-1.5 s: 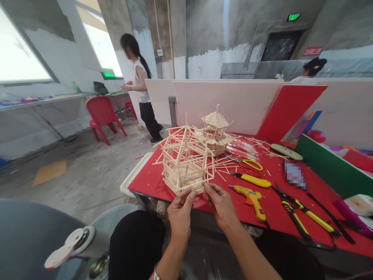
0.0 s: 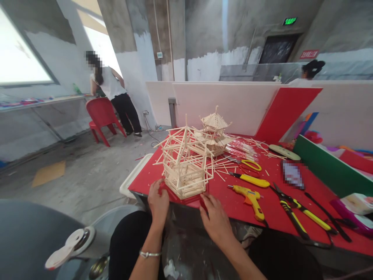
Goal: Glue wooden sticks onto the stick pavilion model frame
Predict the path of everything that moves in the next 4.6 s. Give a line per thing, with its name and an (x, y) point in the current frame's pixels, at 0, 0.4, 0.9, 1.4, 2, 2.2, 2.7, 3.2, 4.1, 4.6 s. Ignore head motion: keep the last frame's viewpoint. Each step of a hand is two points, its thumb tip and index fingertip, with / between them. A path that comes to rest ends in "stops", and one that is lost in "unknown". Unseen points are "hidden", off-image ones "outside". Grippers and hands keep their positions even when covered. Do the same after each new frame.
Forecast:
thin wooden stick: hidden hidden hidden hidden hidden hidden hidden hidden (204, 201) (189, 195)
left hand: (163, 190)/(165, 180) (163, 182)/(157, 169) (169, 196)/(160, 182) (177, 204)/(168, 188) (182, 205)/(185, 211) (209, 207)/(210, 223) (213, 201)/(214, 210) (211, 198)/(212, 208) (191, 209)/(191, 213) (176, 201)/(174, 199)
right hand: (204, 207)/(200, 195) (204, 206)/(200, 193) (209, 201)/(203, 190) (211, 200)/(203, 192) (219, 205)/(215, 203) (233, 199)/(231, 203) (226, 168)/(225, 169) (222, 155)/(220, 157) (219, 208)/(215, 204) (200, 189)/(196, 191)

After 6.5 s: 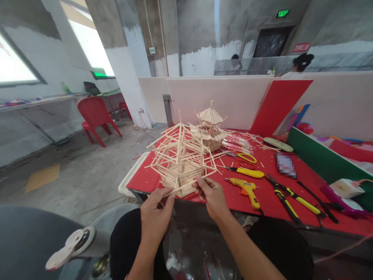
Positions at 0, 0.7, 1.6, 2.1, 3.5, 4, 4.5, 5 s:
thin wooden stick: (186, 186) (186, 185) (186, 185) (186, 185) (233, 191) (226, 181) (218, 179) (223, 184)
yellow and black pliers: (286, 193) (286, 193) (286, 193) (286, 193) (286, 193) (299, 193) (265, 202) (223, 214)
left hand: (174, 194)/(175, 191) (174, 194)/(176, 190) (174, 194)/(177, 191) (174, 193)/(177, 190) (222, 204)/(218, 206) (219, 193)/(215, 191) (212, 189)/(208, 187) (214, 192)/(213, 191)
right hand: (198, 177)/(194, 180) (198, 177)/(195, 180) (198, 177)/(195, 179) (198, 177)/(195, 180) (268, 181)/(268, 178) (295, 192)/(297, 190) unknown

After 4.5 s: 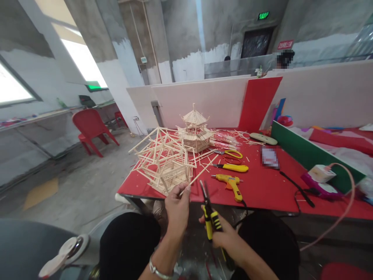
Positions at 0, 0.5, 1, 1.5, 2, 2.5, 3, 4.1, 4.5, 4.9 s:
thin wooden stick: (197, 177) (201, 180) (206, 181) (210, 184) (212, 186) (206, 181) (199, 177) (190, 189) (192, 189) (188, 193)
yellow and black pliers: (244, 194) (203, 207) (205, 205) (208, 208) (208, 212) (215, 212) hidden (220, 172) (235, 189) (243, 190)
left hand: (190, 186)/(189, 185) (193, 189)/(193, 188) (194, 190)/(197, 190) (198, 190)/(194, 206) (199, 191)/(199, 201) (188, 184)/(199, 185) (200, 179)/(206, 184) (191, 192)/(191, 186) (192, 189)/(196, 189) (189, 194)/(192, 194)

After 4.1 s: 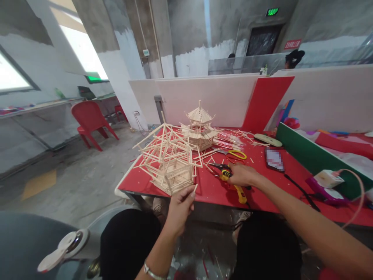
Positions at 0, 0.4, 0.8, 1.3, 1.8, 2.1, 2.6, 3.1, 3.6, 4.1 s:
thin wooden stick: (195, 189) (197, 189) (193, 194) (205, 191) (192, 191) (190, 197) (202, 188) (206, 181) (205, 190) (182, 206)
yellow and black pliers: (227, 173) (245, 192) (252, 192) (275, 187) stops
yellow utility knife: (238, 167) (238, 167) (238, 167) (238, 167) (238, 173) (214, 201) (221, 160) (225, 167) stops
scissors with yellow and red handles: (231, 153) (231, 153) (231, 153) (231, 153) (231, 153) (231, 153) (231, 153) (237, 145) (236, 202) (211, 218)
left hand: (197, 193)/(196, 186) (199, 190)/(201, 189) (195, 195)/(198, 194) (207, 193)/(207, 194) (194, 193)/(195, 194) (193, 197)/(196, 203) (203, 189)/(204, 192) (208, 180)/(208, 183) (205, 191)/(207, 194) (183, 208)/(186, 214)
right hand: (230, 177)/(230, 172) (253, 209)/(239, 180) (255, 208)/(250, 181) (242, 170)/(241, 163) (234, 176)/(231, 169) (215, 209)/(209, 196) (219, 157)/(223, 160) (238, 152)/(239, 149) (234, 217)/(238, 206) (206, 240)/(215, 220)

